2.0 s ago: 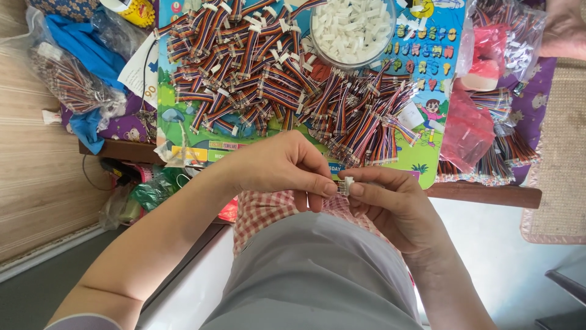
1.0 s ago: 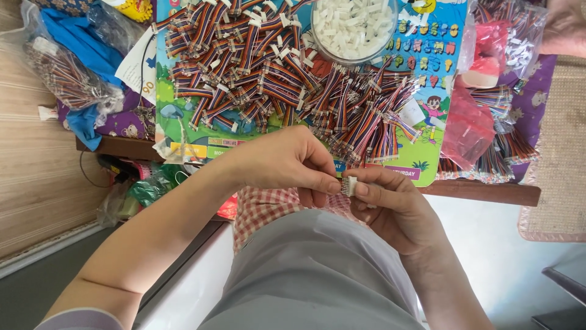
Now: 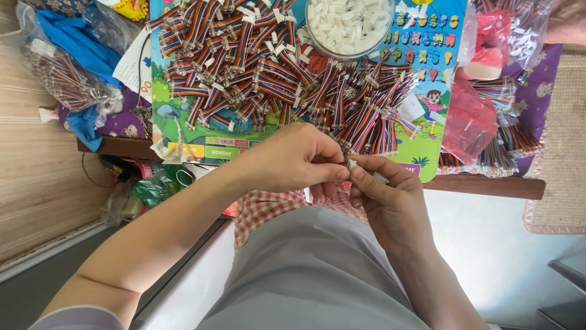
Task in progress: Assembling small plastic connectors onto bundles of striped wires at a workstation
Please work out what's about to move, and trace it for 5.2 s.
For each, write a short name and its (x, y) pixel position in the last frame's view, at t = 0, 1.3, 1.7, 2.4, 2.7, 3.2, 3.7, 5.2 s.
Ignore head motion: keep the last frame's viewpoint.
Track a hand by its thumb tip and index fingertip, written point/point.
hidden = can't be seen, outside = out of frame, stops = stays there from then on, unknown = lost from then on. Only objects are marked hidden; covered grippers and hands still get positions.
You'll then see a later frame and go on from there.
striped ribbon wire bundle: (335, 167) (337, 166) (347, 150) (343, 151) (255, 56) (242, 57) stops
white plastic connector: (352, 166) (348, 165) (358, 153) (351, 152) (317, 110) (269, 51) stops
striped ribbon wire bundle: hidden hidden hidden hidden hidden (366, 144) (344, 155) (354, 165)
left hand: (341, 171)/(346, 183) (336, 165)/(326, 178) (339, 154)/(337, 153) (339, 153)/(340, 154) (264, 65)/(261, 46) (379, 159)/(387, 156) (363, 142)/(373, 144) (357, 168)/(364, 171)
right hand: (353, 171)/(351, 161) (346, 170)/(345, 160) (360, 160)/(359, 147) (351, 159)/(349, 149) (412, 130)/(426, 120) (371, 160)/(365, 158) (387, 154)/(379, 146) (372, 158)/(360, 156)

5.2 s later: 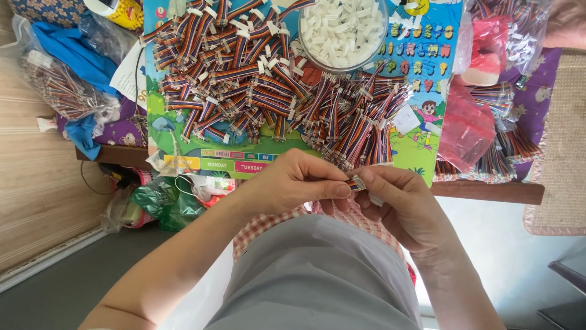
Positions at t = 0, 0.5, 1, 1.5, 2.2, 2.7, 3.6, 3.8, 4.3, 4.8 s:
striped ribbon wire bundle: (346, 185) (341, 193) (312, 211) (313, 208) (328, 205) (326, 207) (319, 204) (325, 199) (324, 185) (261, 63)
white plastic connector: hidden (356, 191) (352, 200) (356, 203) (353, 202) (348, 206) (337, 205) (342, 201) (335, 186) (268, 31)
left hand: (348, 191)/(355, 194) (344, 197)/(351, 199) (337, 209)/(339, 215) (337, 207)/(339, 214) (337, 203)/(343, 206) (334, 206)/(340, 208) (325, 204)/(328, 218) (327, 195)/(325, 210) (326, 186)/(321, 202) (340, 134)/(319, 136)
right hand: (364, 177)/(352, 174) (356, 198)/(350, 183) (357, 206)/(352, 188) (362, 208)/(357, 190) (358, 207)/(355, 190) (351, 209)/(350, 194) (335, 204)/(340, 193) (340, 200)/(344, 187) (337, 187)/(339, 177) (369, 168)/(362, 164)

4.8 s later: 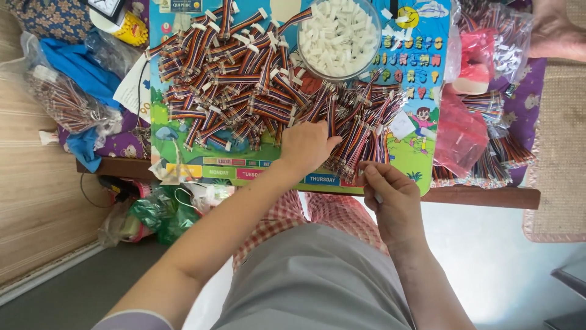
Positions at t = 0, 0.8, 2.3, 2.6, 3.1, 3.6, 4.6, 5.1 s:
striped ribbon wire bundle: hidden (348, 150) (326, 176) (330, 188) (326, 191) (320, 197) (327, 190) (329, 191)
white plastic connector: hidden hidden (359, 170) (351, 178) (345, 186) (347, 192) (346, 186) (347, 191)
left hand: (339, 138)/(318, 141) (349, 151)/(342, 160) (343, 171)/(348, 175) (340, 193)/(345, 196) (337, 194)/(342, 198) (331, 201)/(333, 208) (332, 195)/(338, 198) (332, 196)/(339, 197)
right hand: (368, 169)/(361, 166) (332, 165)/(335, 150) (362, 178)/(350, 147) (353, 187)/(348, 165) (349, 193)/(344, 181) (353, 199)/(348, 185) (348, 193)/(348, 180) (349, 198)/(347, 186)

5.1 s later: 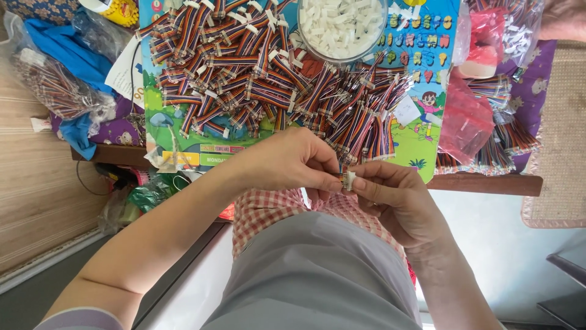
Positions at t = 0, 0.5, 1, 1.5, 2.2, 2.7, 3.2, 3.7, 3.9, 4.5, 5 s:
striped ribbon wire bundle: (332, 181) (329, 178) (330, 177) (328, 179) (340, 161) (343, 162) (345, 158) (342, 171) (340, 173) (338, 176) (336, 177)
white plastic connector: (351, 180) (347, 176) (347, 176) (345, 177) (355, 158) (356, 161) (359, 159) (355, 170) (355, 173) (356, 178) (353, 178)
left hand: (336, 186)/(343, 186) (335, 190)/(342, 189) (333, 181)/(341, 184) (334, 187)/(339, 188) (349, 164)/(357, 167) (351, 170)/(358, 171) (351, 163)/(360, 161) (349, 177)/(357, 176) (343, 182)/(350, 184) (338, 183)/(349, 185) (338, 184)/(349, 186)
right hand: (353, 187)/(351, 174) (346, 181)/(347, 168) (350, 181)/(349, 171) (346, 182)/(344, 169) (361, 163)/(357, 157) (365, 160)/(358, 153) (363, 162)/(358, 157) (353, 178)/(349, 159) (361, 178)/(354, 163) (365, 185)/(357, 166) (360, 184)/(352, 167)

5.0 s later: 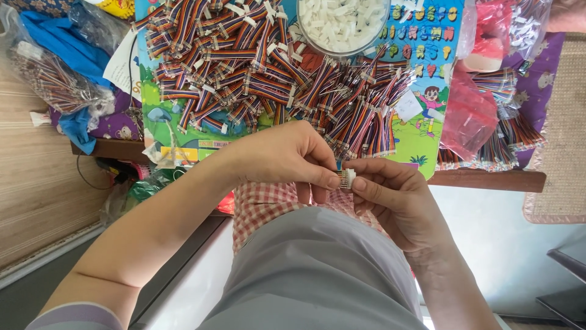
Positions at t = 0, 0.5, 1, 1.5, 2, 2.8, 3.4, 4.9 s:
striped ribbon wire bundle: (332, 179) (332, 173) (333, 167) (327, 172) (379, 153) (239, 54) (235, 51) hidden
white plastic connector: (351, 178) (349, 173) (348, 167) (340, 172) (412, 155) hidden hidden hidden
striped ribbon wire bundle: hidden hidden hidden hidden hidden hidden (327, 116) (329, 173)
left hand: (335, 185)/(346, 187) (337, 177)/(343, 185) (332, 171)/(335, 186) (330, 166)/(330, 183) (314, 133)/(315, 137) (254, 66)/(254, 65) (321, 117)/(318, 118) (341, 175)/(341, 185)
right hand: (357, 185)/(350, 167) (348, 180)/(350, 163) (347, 173)/(349, 158) (339, 178)/(340, 165) (416, 158)/(414, 147) (332, 143)/(351, 144) (335, 133)/(327, 139) (356, 168)/(351, 131)

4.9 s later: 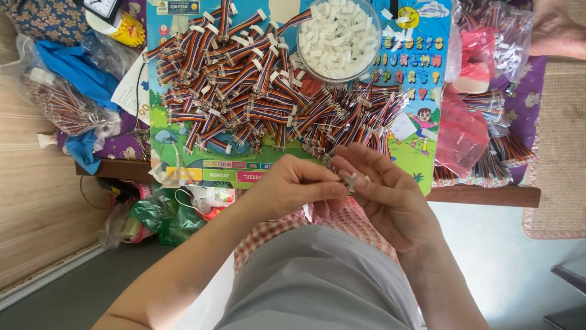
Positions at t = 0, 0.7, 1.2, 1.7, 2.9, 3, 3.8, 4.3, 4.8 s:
striped ribbon wire bundle: (331, 190) (318, 190) (322, 198) (323, 203) (305, 206) (305, 205) (319, 200) (323, 198) (329, 186)
white plastic connector: (364, 179) (360, 175) (339, 192) (339, 199) (346, 199) (346, 199) (344, 197) (341, 199) (345, 184)
left hand: (343, 191)/(343, 201) (331, 189)/(338, 192) (330, 205)/(336, 206) (330, 211)/(337, 211) (329, 210)/(332, 217) (328, 208)/(331, 215) (329, 204)/(336, 207) (329, 204)/(335, 210) (332, 196)/(339, 207)
right hand: (357, 184)/(351, 149) (353, 183)/(341, 161) (344, 196)/(336, 178) (345, 206)/(339, 188) (354, 207)/(344, 189) (353, 206)/(343, 189) (349, 203)/(344, 186) (343, 203)/(341, 188) (345, 189)/(346, 178)

